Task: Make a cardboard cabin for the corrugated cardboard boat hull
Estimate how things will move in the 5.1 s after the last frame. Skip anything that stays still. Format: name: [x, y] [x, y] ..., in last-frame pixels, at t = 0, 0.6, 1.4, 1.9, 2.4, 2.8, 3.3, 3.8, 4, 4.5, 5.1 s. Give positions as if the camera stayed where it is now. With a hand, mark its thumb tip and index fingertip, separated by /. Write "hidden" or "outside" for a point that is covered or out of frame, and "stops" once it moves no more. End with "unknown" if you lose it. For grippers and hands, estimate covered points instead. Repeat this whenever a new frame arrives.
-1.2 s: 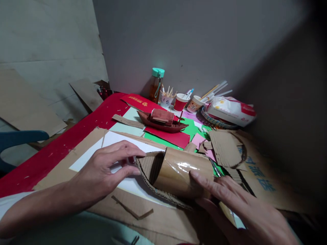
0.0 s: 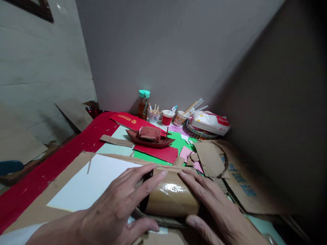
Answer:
corrugated cardboard boat hull: [166, 219] [169, 222] [169, 221] [161, 218] [165, 219] [157, 217] [164, 219] [169, 222] [166, 222] [165, 219] [166, 219]
left hand: [156, 215]/[165, 173] [154, 214]/[163, 174] [148, 200]/[155, 160] [145, 168]/[147, 167] [148, 181]/[156, 170] [148, 181]/[158, 167] [148, 181]/[157, 163] [149, 182]/[157, 165] [150, 182]/[157, 165] [153, 181]/[163, 167] [153, 180]/[161, 170]
right hand: [190, 211]/[179, 175] [186, 216]/[181, 171] [191, 212]/[186, 169] [202, 203]/[190, 169] [201, 188]/[185, 171] [189, 187]/[177, 173] [182, 180]/[175, 175] unknown

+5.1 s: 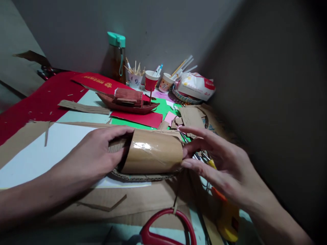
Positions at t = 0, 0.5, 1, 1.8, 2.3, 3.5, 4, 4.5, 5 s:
curved brown cardboard cabin sheet: [154, 152] [152, 157] [155, 154] [154, 157] [156, 157] [155, 153] [158, 155] [151, 152] [143, 158]
corrugated cardboard boat hull: [148, 176] [149, 178] [148, 179] [154, 180] [156, 182] [156, 175] [162, 174] [162, 180] [146, 199]
left hand: [133, 143]/[143, 134] [139, 148]/[145, 136] [126, 154]/[138, 120] [129, 174]/[145, 139] [129, 176]/[138, 128] [131, 184]/[149, 164] [133, 184]/[148, 158] [118, 148]/[126, 138] [111, 132]/[122, 133]
right hand: [181, 160]/[178, 129] [181, 164]/[167, 144] [183, 162]/[167, 143] [185, 159]/[173, 132] [190, 158]/[176, 131] [185, 153]/[169, 144] [202, 139]/[191, 121] [187, 162]/[176, 157] [177, 192]/[169, 186]

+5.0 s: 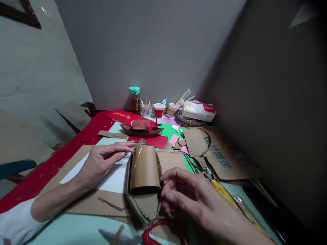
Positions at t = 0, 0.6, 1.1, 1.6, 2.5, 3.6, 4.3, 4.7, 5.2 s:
curved brown cardboard cabin sheet: [145, 168] [143, 170] [144, 170] [126, 178] [126, 179] [124, 177] [118, 180] [109, 196] [105, 183]
corrugated cardboard boat hull: [145, 197] [147, 201] [143, 201] [127, 196] [134, 200] [123, 200] [153, 182] stops
left hand: [127, 151]/[133, 152] [115, 213]/[144, 207] [107, 200]/[128, 201] [96, 162]/[107, 162] [119, 188]/[123, 162] [107, 187]/[118, 166] [102, 179]/[104, 151] [110, 188]/[121, 152] [107, 187]/[107, 142]
right hand: [162, 189]/[160, 189] [162, 142]/[148, 139] [139, 147]/[137, 142] [163, 163]/[171, 177] [161, 187]/[162, 184] [151, 167]/[143, 171] [150, 160]/[141, 158] [140, 166]/[131, 143] outside

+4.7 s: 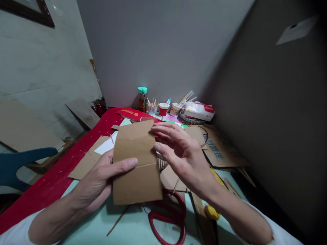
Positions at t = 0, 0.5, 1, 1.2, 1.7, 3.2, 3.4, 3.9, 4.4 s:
curved brown cardboard cabin sheet: [136, 163] [134, 155] [127, 145] [135, 147] [137, 149] [140, 162] [142, 165] [140, 169] [141, 170]
red-handled scissors: [162, 212] [156, 209] [172, 186] [180, 174] [176, 175] [175, 177] [175, 177] [174, 181] [174, 180]
left hand: [140, 156]/[140, 138] [140, 153]/[131, 131] [133, 140]/[123, 125] [138, 142]/[128, 128] [142, 144]/[129, 129] [149, 154]/[139, 144] [137, 150]/[133, 144] [143, 150]/[134, 141] [143, 153]/[135, 143]
right hand: [159, 144]/[153, 129] [168, 217]/[158, 205] unknown

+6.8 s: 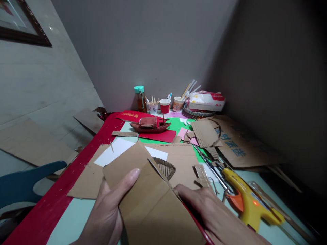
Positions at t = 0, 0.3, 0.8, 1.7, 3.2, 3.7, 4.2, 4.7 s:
curved brown cardboard cabin sheet: [149, 199] [149, 202] [151, 204] [156, 210] outside [107, 233] [131, 169] [140, 172]
red-handled scissors: [178, 195] [177, 194] [181, 200] [183, 202] [226, 176] stops
left hand: [142, 169]/[130, 158] [149, 174]/[128, 157] [152, 179]/[135, 161] [159, 190]/[155, 166] outside [95, 216]/[117, 196] [114, 177]/[123, 151] [133, 178]/[127, 181]
right hand: [177, 210]/[167, 208] [182, 212]/[169, 208] [181, 211]/[171, 204] [183, 211]/[171, 202] [178, 230]/outside [169, 170]/[167, 175] [158, 145]/[143, 144] [162, 154]/[150, 154]

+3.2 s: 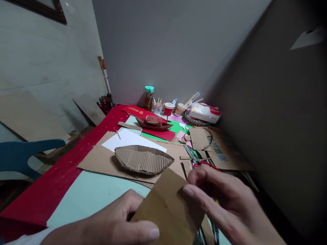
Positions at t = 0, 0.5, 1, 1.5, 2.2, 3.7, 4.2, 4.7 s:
curved brown cardboard cabin sheet: [169, 210] [142, 178] [149, 149] [147, 157] [145, 154] [141, 151] stops
left hand: [161, 229]/[164, 233] [135, 168]/[143, 163] [139, 151]/[144, 136] [141, 160]/[136, 162] [138, 156]/[127, 160] unknown
right hand: [182, 185]/[191, 201] [184, 148]/[181, 152] [170, 137]/[158, 134] [166, 147]/[156, 145] [163, 146]/[154, 144] [162, 147]/[157, 152] [162, 146]/[156, 150] [162, 147]/[156, 147]

